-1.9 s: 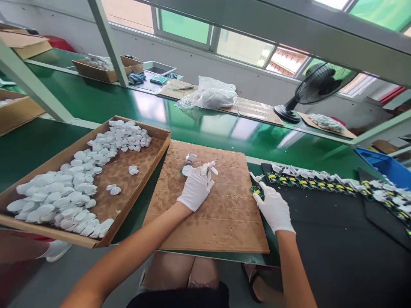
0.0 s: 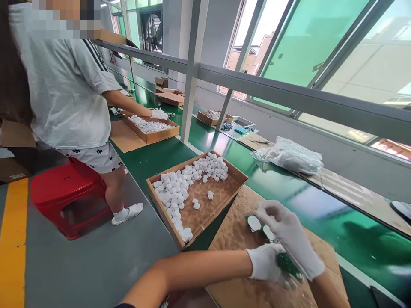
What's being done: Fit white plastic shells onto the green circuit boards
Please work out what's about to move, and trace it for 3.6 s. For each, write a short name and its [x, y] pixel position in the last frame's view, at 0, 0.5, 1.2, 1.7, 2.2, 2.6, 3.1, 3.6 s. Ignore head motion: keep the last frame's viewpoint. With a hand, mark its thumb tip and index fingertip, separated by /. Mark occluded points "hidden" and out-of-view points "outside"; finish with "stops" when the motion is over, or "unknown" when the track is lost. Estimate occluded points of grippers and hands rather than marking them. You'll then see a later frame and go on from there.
green circuit board with white plug: [288, 265] [297, 285] [292, 278] [297, 284] [295, 288] [293, 291] [296, 287] [298, 291]
left hand: [291, 248]/[295, 260] [316, 286]/[317, 292] [302, 280]/[298, 277] [304, 270]/[302, 288] [306, 278]/[300, 283] [307, 281]/[301, 287] [310, 281]/[308, 295] [310, 285]/[307, 298]
right hand: [258, 211]/[258, 209] [302, 283]/[298, 278] [297, 286]/[298, 270] [299, 284]/[293, 267] [303, 279]/[291, 276] [302, 280]/[288, 272] [303, 281]/[291, 267] [313, 289]/[295, 266]

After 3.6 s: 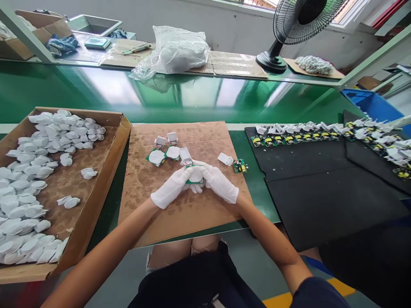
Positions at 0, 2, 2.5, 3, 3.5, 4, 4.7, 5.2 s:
green circuit board with white plug: [196, 176] [176, 183] stops
green circuit board with white plug: hidden hidden hidden [151, 193] [167, 178] [183, 167] [195, 176] [196, 177]
white plastic shell: hidden hidden hidden outside hidden hidden hidden [200, 174]
right hand: [199, 168]/[190, 161] [44, 209]/[60, 196] [57, 169]/[59, 159] [37, 150]/[33, 146] [188, 172]/[174, 162] [194, 178]/[190, 159] [192, 171]/[190, 168] [198, 167]/[193, 167]

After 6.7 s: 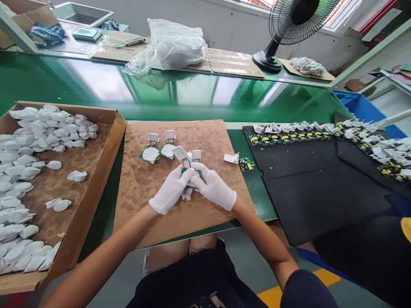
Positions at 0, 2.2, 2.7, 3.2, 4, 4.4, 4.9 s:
green circuit board with white plug: [191, 178] [102, 207] hidden hidden hidden hidden hidden
green circuit board with white plug: [246, 164] hidden [185, 163] [181, 167] [186, 168] [180, 167] [185, 172]
white plastic shell: [191, 176] [102, 206] hidden hidden hidden hidden hidden
white plastic shell: hidden hidden hidden hidden hidden [181, 157] [183, 169]
right hand: [191, 176]/[187, 166] [35, 149]/[40, 142] [177, 165]/[170, 158] [180, 166]/[174, 153] [176, 169]/[173, 157] [185, 156]/[172, 156] [183, 160]/[176, 156]

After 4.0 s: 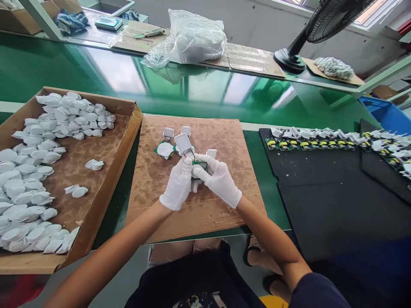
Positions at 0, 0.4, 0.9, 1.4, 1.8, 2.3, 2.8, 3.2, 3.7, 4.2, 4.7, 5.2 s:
green circuit board with white plug: [199, 168] [195, 167] [200, 172] [199, 169] [198, 168] [197, 168] [197, 169] [199, 153] [178, 165] [185, 166] [191, 166] [193, 164]
white plastic shell: [94, 164] [94, 164] [94, 164] [94, 164] [94, 164] [94, 164] [94, 164] [94, 164] hidden hidden hidden [214, 166]
white plastic shell: hidden [200, 157] [200, 169] [199, 167] [197, 167] [197, 167] [196, 168] [198, 152] hidden hidden hidden hidden
left hand: [191, 156]/[198, 163] [201, 158]/[201, 162] [195, 158]/[202, 166] [193, 155]/[199, 154] [191, 154]/[199, 162] [198, 156]/[201, 162] [193, 154]/[200, 153] [183, 153]/[196, 146] [185, 159]/[200, 154] [209, 172]/[214, 185] [212, 168]/[206, 160] [212, 167]/[209, 165]
right hand: [194, 169]/[191, 156] [206, 157]/[190, 155] [202, 160]/[193, 156] [188, 173]/[191, 150] [191, 171]/[192, 148] [195, 167]/[193, 149] [189, 184]/[196, 144] [195, 166]/[194, 138] [74, 175]/[78, 171] [168, 174]/[172, 161] [211, 174]/[206, 167] [225, 158]/[216, 156]

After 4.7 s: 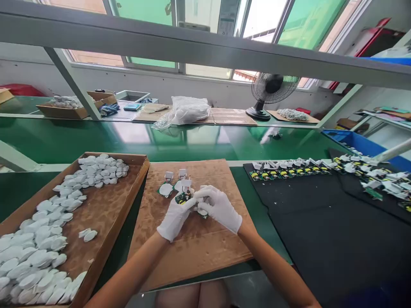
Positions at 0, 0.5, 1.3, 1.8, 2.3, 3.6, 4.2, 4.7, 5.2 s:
green circuit board with white plug: [184, 198] [185, 196] [184, 199] [187, 198] [189, 204] [199, 212] [196, 213] [199, 212] [200, 212]
white plastic shell: hidden [203, 197] hidden hidden [200, 189] hidden hidden [198, 208] [198, 210]
left hand: [199, 198]/[195, 192] [199, 197]/[197, 196] [198, 199]/[197, 192] [199, 198]/[198, 196] [188, 189]/[198, 194] [203, 201]/[202, 207] [203, 203]/[201, 206] [193, 196]/[202, 201] [198, 201]/[196, 211]
right hand: [200, 203]/[195, 198] [208, 188]/[202, 188] [197, 205]/[192, 193] [197, 204]/[195, 194] [209, 194]/[205, 185] [192, 216]/[192, 200] [188, 219]/[189, 194] [191, 217]/[193, 194] [194, 215]/[192, 197]

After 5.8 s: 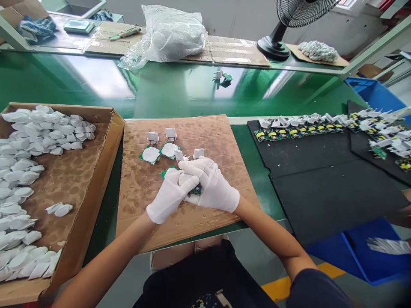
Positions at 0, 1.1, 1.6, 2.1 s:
green circuit board with white plug: [195, 187] [194, 184] [186, 182] [200, 106]
white plastic shell: hidden hidden [185, 170] [198, 101]
left hand: [200, 179]/[196, 182] [199, 175]/[191, 186] [181, 158]/[196, 154] [157, 156]/[170, 183]
right hand: [185, 191]/[181, 169] [183, 192]/[181, 166] [180, 189]/[172, 162] [195, 110]/[198, 90]

